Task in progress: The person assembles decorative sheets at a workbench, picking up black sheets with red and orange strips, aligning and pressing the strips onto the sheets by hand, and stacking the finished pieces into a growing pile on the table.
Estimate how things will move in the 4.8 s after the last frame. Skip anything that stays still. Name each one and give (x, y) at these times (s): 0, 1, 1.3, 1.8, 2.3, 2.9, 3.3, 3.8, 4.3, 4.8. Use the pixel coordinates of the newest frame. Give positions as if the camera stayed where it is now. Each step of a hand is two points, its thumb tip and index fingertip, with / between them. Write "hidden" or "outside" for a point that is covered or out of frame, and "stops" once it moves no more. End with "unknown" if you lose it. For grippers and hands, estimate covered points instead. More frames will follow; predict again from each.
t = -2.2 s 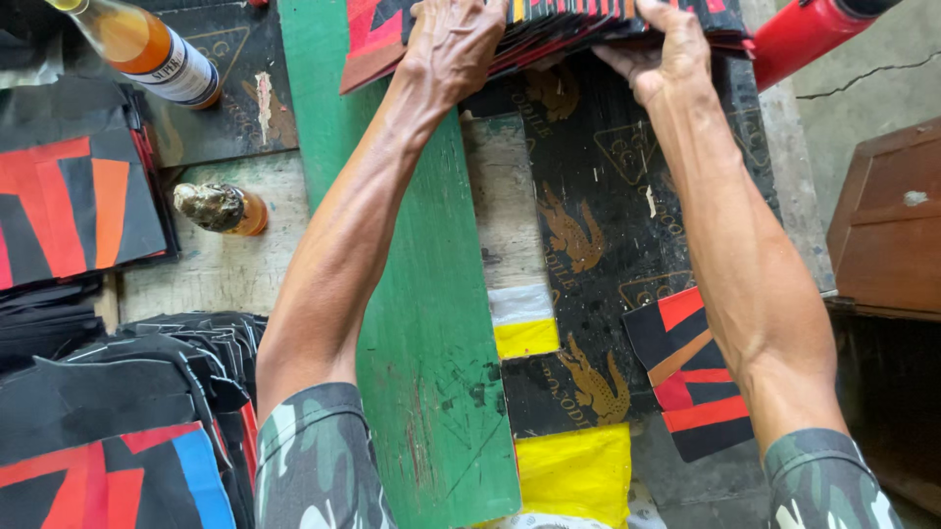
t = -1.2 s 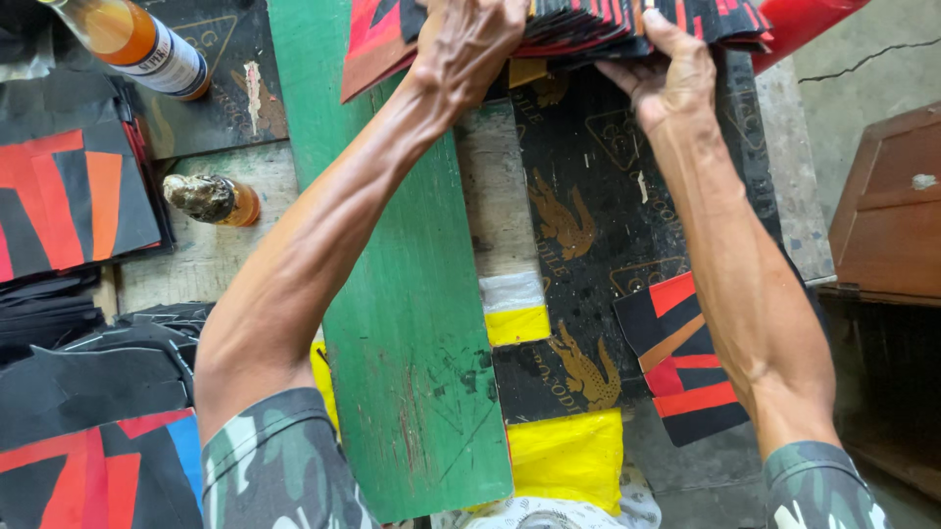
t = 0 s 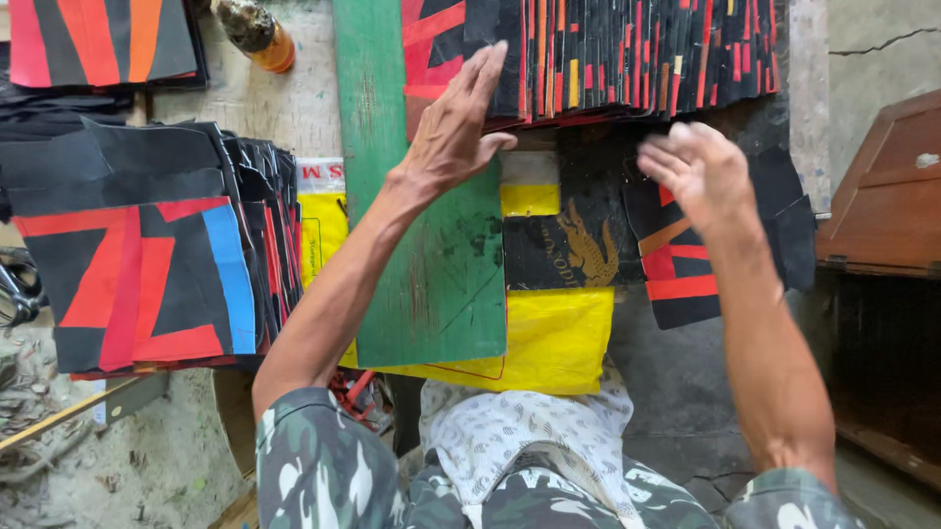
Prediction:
red, black and brown patchwork sheet: (434, 51) (436, 57) (433, 66) (491, 55) (314, 14) (409, 214) (402, 201) (410, 196) (435, 207) (391, 260)
plain black strip: (494, 29) (496, 49) (491, 53) (503, 89) (489, 141) (470, 209) (465, 189) (473, 182) (598, 176) (559, 196)
left hand: (512, 145)/(505, 45) (507, 109)/(520, 75) (504, 107)/(511, 80) (477, 61)/(487, 55) outside (461, 289)/(463, 230) (452, 294)/(415, 236) (456, 288)/(471, 232) (461, 294)/(479, 239) (344, 220)/(353, 207)
right hand: (676, 126)/(672, 112) (525, 125)/(547, 97) (531, 124)/(545, 94) (524, 145)/(518, 103) (538, 121)/(511, 100) (486, 202)/(485, 173) (450, 276)/(465, 211) (475, 257)/(481, 202) (614, 190)/(637, 146) (568, 239)/(581, 205)

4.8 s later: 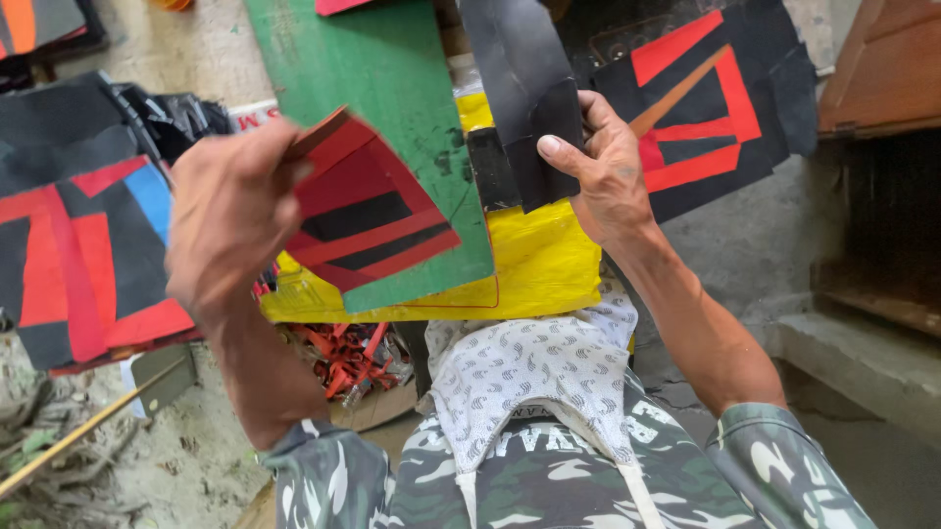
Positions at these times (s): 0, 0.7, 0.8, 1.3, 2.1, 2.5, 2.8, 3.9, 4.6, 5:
red, black and brown patchwork sheet: (360, 203) (364, 188) (362, 188) (367, 173) (354, 166) (360, 165) (364, 165) (372, 166) stops
plain black strip: (525, 96) (479, 142) (477, 143) (483, 141) (469, 144) stops
left hand: (297, 167)/(302, 149) (383, 260)/(312, 242) (377, 263)/(311, 240) (403, 257)/(350, 242) (406, 226)/(375, 206) (433, 224)/(410, 203) (444, 224)/(418, 203) (435, 232)/(422, 209) stops
right hand: (543, 144)/(552, 103) (484, 192)/(496, 157) (482, 192)/(495, 158) (483, 191)/(498, 155) (472, 210)/(463, 180) (481, 201)/(469, 179) stops

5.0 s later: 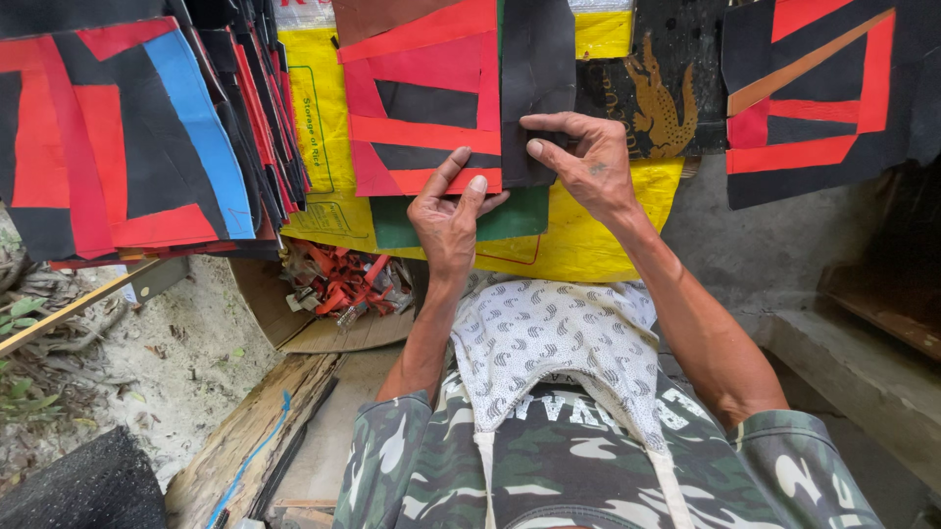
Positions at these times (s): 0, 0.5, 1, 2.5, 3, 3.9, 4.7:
left hand: (479, 177)/(467, 147) (479, 179)/(467, 148) (480, 178)/(469, 148) (492, 180)/(467, 148) (498, 183)/(470, 149) (491, 175)/(470, 147) (502, 176)/(468, 144)
right hand: (530, 145)/(524, 121) (530, 146)/(525, 123) (528, 152)/(525, 123) (507, 183)/(524, 125) (508, 182)/(528, 124) (512, 166)/(527, 125) (521, 151)/(530, 115)

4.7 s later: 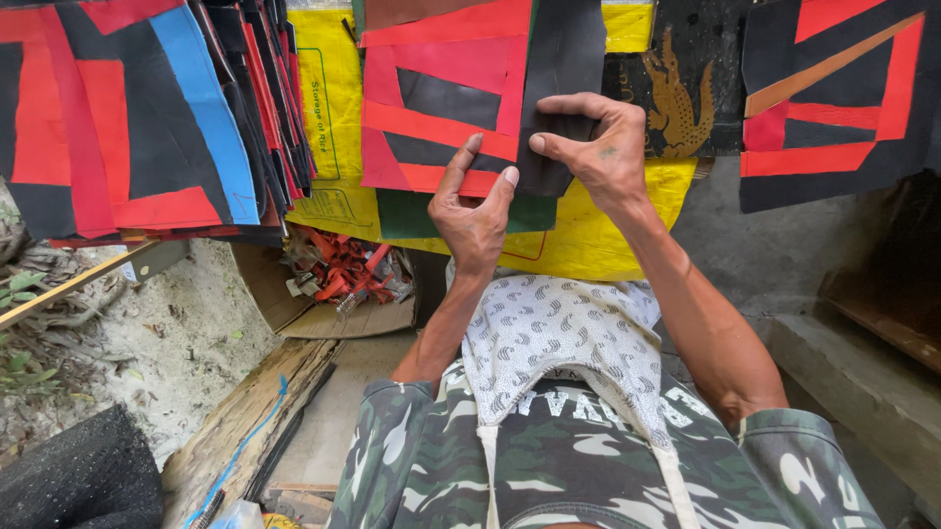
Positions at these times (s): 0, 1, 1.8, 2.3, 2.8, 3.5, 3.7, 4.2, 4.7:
left hand: (510, 169)/(477, 135) (505, 164)/(478, 140) (505, 189)/(471, 143) (502, 109)/(496, 71) (519, 102)/(499, 64) (513, 102)/(497, 65) (520, 93)/(497, 61) (513, 90)/(495, 66) (513, 90)/(494, 68)
right hand: (531, 145)/(542, 108) (527, 145)/(541, 114) (540, 143)/(547, 107) (552, 128)/(565, 91) (546, 119)/(557, 72) (551, 116)/(561, 79) (545, 117)/(558, 79) (549, 98)/(564, 51) (553, 99)/(565, 57)

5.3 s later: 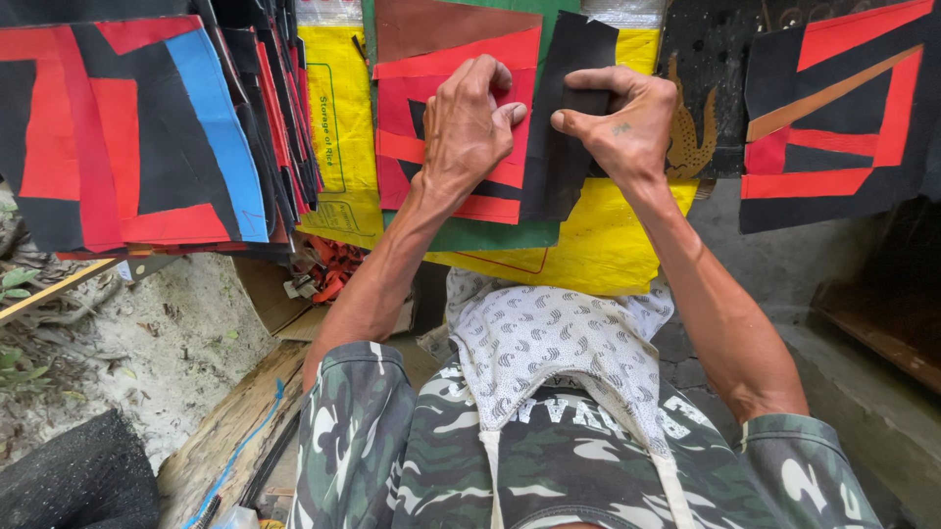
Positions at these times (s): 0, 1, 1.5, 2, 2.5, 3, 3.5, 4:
red, black and brown patchwork sheet: (453, 110) (450, 108) (449, 109) (450, 109) (449, 112) (450, 117) (455, 125) (460, 130)
plain black strip: (569, 113) (561, 115) (561, 116) (559, 117) (557, 119) (559, 124) (567, 128) (572, 134)
left hand: (518, 107)/(499, 85) (517, 86)/(499, 85) (521, 89)/(499, 88) (520, 90)/(497, 88) (500, 69)/(516, 16) (506, 79)/(540, 12) (517, 82)/(536, 27) (533, 86)/(547, 33)
right hand: (558, 117)/(572, 80) (553, 87)/(568, 46) (555, 88)/(571, 53) (550, 87)/(568, 52) (549, 92)/(559, 48) (550, 79)/(565, 43) (546, 83)/(567, 46) (557, 83)/(575, 49)

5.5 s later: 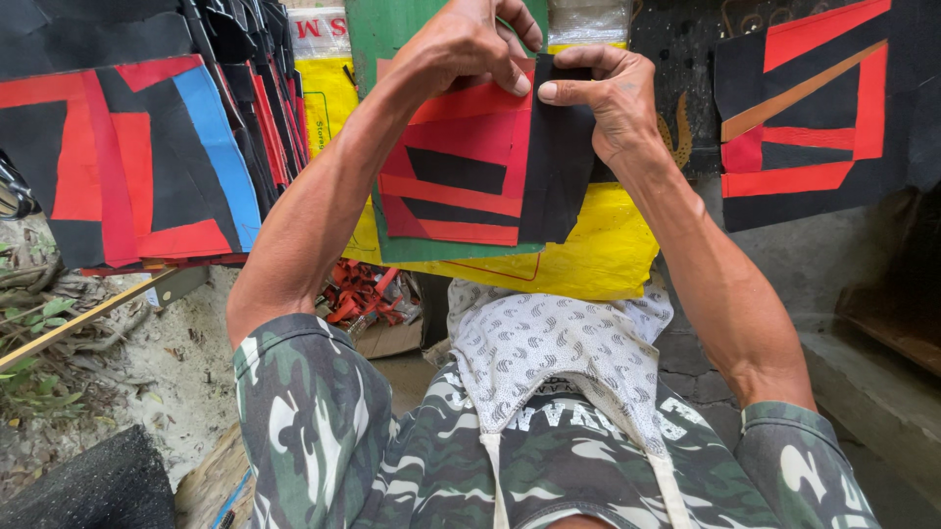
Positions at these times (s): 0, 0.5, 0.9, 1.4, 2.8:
left hand: (516, 94)/(529, 48) (517, 82)/(528, 44) (522, 75)/(531, 43) (521, 75)/(536, 47) (515, 116)/(543, 44)
right hand: (546, 93)/(561, 63) (548, 80)/(560, 52) (547, 79)/(561, 52) (546, 78)/(561, 54) (533, 116)/(560, 45)

